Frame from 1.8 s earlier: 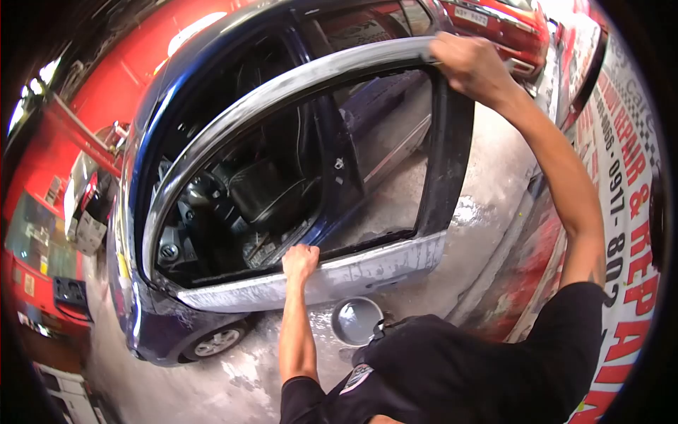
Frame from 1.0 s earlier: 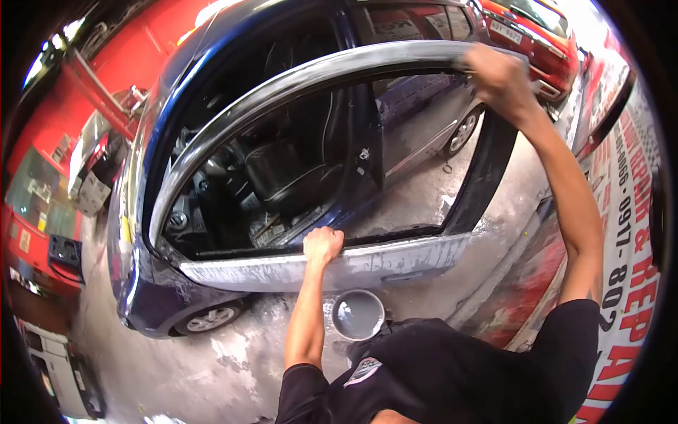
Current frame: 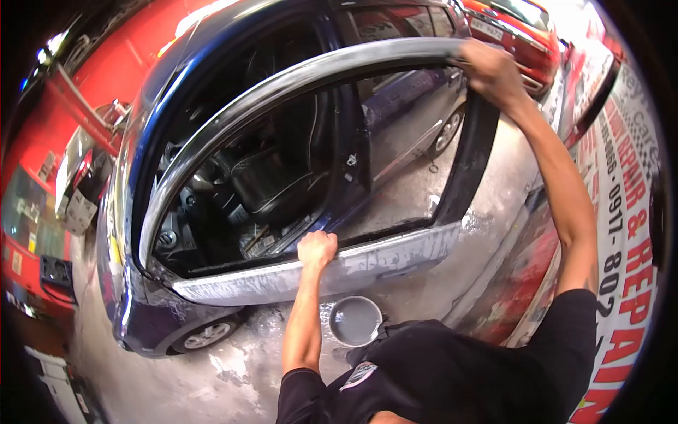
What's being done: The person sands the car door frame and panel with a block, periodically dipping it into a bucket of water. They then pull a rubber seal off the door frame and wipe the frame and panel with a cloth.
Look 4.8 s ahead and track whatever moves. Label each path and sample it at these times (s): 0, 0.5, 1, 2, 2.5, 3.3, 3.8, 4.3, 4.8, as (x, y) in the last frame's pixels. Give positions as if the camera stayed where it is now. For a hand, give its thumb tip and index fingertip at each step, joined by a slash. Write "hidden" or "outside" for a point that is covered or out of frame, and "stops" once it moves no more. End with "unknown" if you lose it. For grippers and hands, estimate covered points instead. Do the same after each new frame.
dark sanding block with sandpaper: (458, 58) (473, 58) (468, 58) (369, 62) (325, 76) (230, 128) (192, 161) (169, 194) (265, 115)
right hand: (463, 66)/(463, 61) (476, 57)/(474, 53) (471, 58)/(473, 54) (385, 64)/(383, 63) (339, 75)/(343, 76) (240, 120)/(239, 123) (199, 152)/(197, 156) (176, 187)/(171, 190) (274, 113)/(266, 115)

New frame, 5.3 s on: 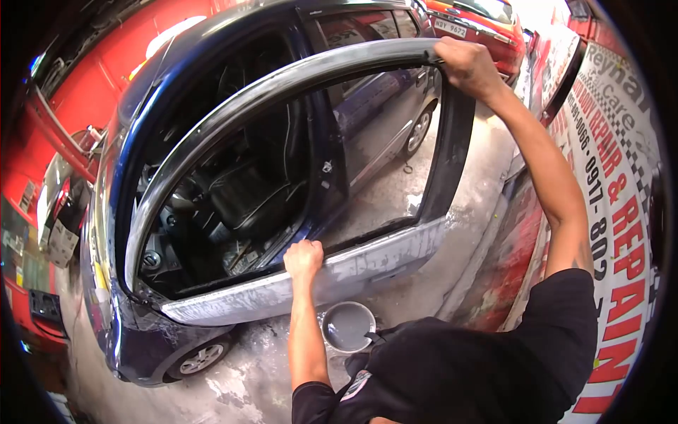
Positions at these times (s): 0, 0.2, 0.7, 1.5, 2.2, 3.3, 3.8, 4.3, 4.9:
dark sanding block with sandpaper: (434, 56) (472, 54) (474, 179) (349, 343) (347, 322) (340, 346) (240, 335) (168, 213) (226, 151)
left hand: (313, 241)/(309, 248) (313, 241)/(308, 248) (316, 238)/(310, 246) (336, 336)/(336, 336) (343, 323)/(342, 317) (337, 339)/(345, 333) (237, 339)/(235, 325) (175, 210)/(153, 187) (245, 147)/(221, 126)
right hand: (444, 60)/(442, 55) (473, 53)/(478, 47) (468, 176)/(463, 165) (357, 347)/(354, 341) (353, 324)/(358, 320) (345, 346)/(344, 339) (310, 284)/(309, 278) (306, 279)/(316, 264) (311, 284)/(316, 264)

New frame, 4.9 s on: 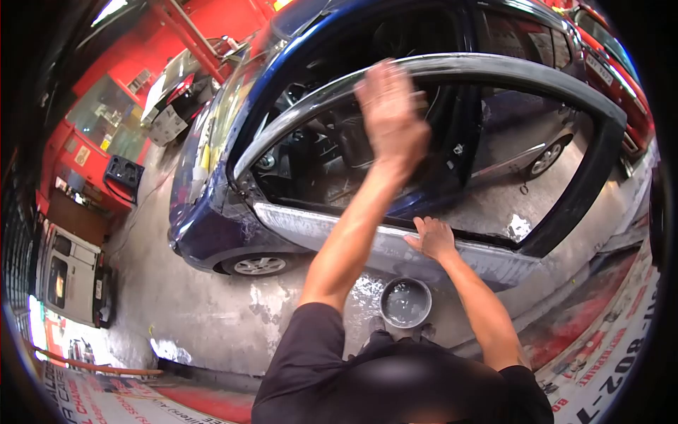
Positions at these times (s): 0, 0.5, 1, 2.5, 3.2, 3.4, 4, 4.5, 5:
dark sanding block with sandpaper: (398, 89) (456, 90) (439, 88) (481, 90) (470, 95) (413, 93) (475, 84) (405, 80) (466, 80)
left hand: (416, 92)/(399, 68) (471, 110)/(468, 78) (452, 102)/(447, 74) (500, 110)/(492, 79) (487, 112)/(475, 80) (431, 105)/(423, 76) (488, 99)/(483, 69) (421, 90)/(414, 62) (481, 91)/(471, 61)
right hand: (407, 239)/(419, 224) (406, 239)/(416, 223) (419, 238)/(428, 224) (429, 240)/(445, 233) stops

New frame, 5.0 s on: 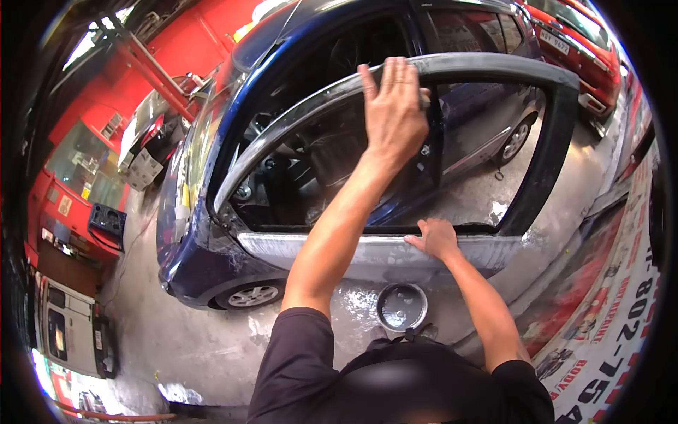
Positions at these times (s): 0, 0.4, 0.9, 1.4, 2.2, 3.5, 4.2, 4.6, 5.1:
dark sanding block with sandpaper: (407, 83) (410, 79) (384, 83) (429, 78) (430, 78) (379, 98) (387, 91) (365, 101) (278, 141)
left hand: (422, 90)/(410, 64) (421, 88)/(414, 61) (399, 91)/(392, 65) (441, 88)/(435, 61) (445, 87)/(436, 63) (394, 109)/(384, 82) (403, 104)/(391, 75) (381, 111)/(367, 86) (294, 142)/(274, 125)

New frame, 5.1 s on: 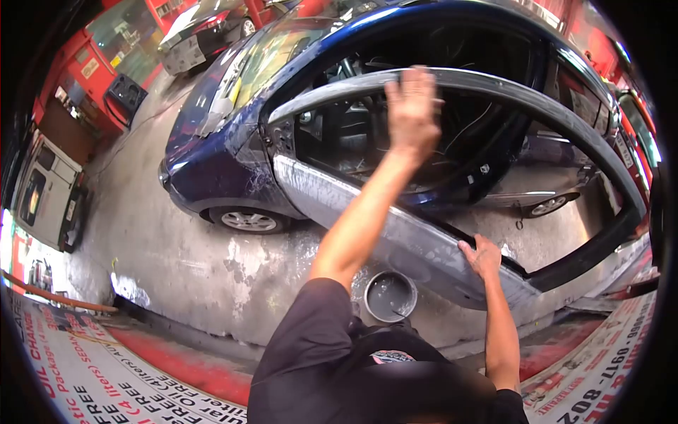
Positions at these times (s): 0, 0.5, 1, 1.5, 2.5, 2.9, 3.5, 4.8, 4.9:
dark sanding block with sandpaper: (423, 90) (396, 214) (408, 225) (488, 86) (474, 84) (502, 101) (494, 97) (507, 103) (493, 98)
left hand: (437, 102)/(428, 73) (389, 199)/(397, 200) (385, 224)/(390, 223) (409, 200)/(402, 195) (409, 194)/(402, 197) stops
right hand: (461, 244)/(475, 240) (415, 231)/(429, 201) (418, 216)/(415, 206) (481, 116)/(475, 83) (457, 107)/(465, 79) (490, 123)/(494, 93) (481, 122)/(492, 96) (483, 115)/(499, 92) (475, 117)/(487, 94)

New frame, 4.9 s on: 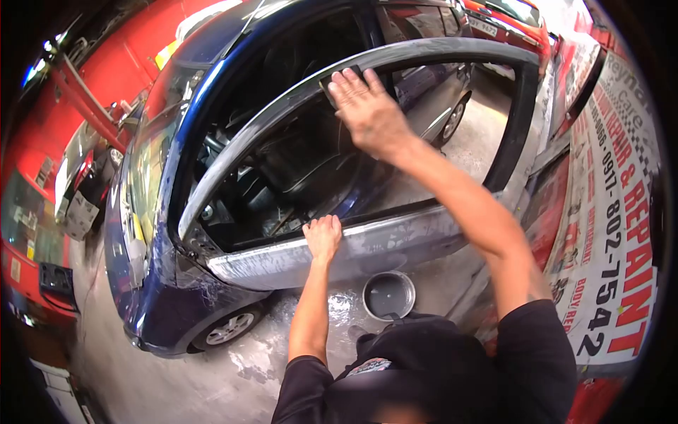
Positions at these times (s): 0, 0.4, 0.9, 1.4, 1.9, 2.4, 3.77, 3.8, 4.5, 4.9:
dark sanding block with sandpaper: (343, 85) (401, 68) (401, 63) (417, 64) (364, 62) (322, 76) (426, 54) (428, 53) (438, 54) (453, 49)
right hand: (339, 113)/(336, 86) (392, 87)/(390, 61) (386, 88)/(385, 61) (411, 81)/(404, 57) (355, 86)/(348, 59) (323, 107)/(311, 81) (397, 79)/(399, 51) (408, 75)/(413, 48) (421, 73)/(425, 47) (438, 63)/(442, 41)

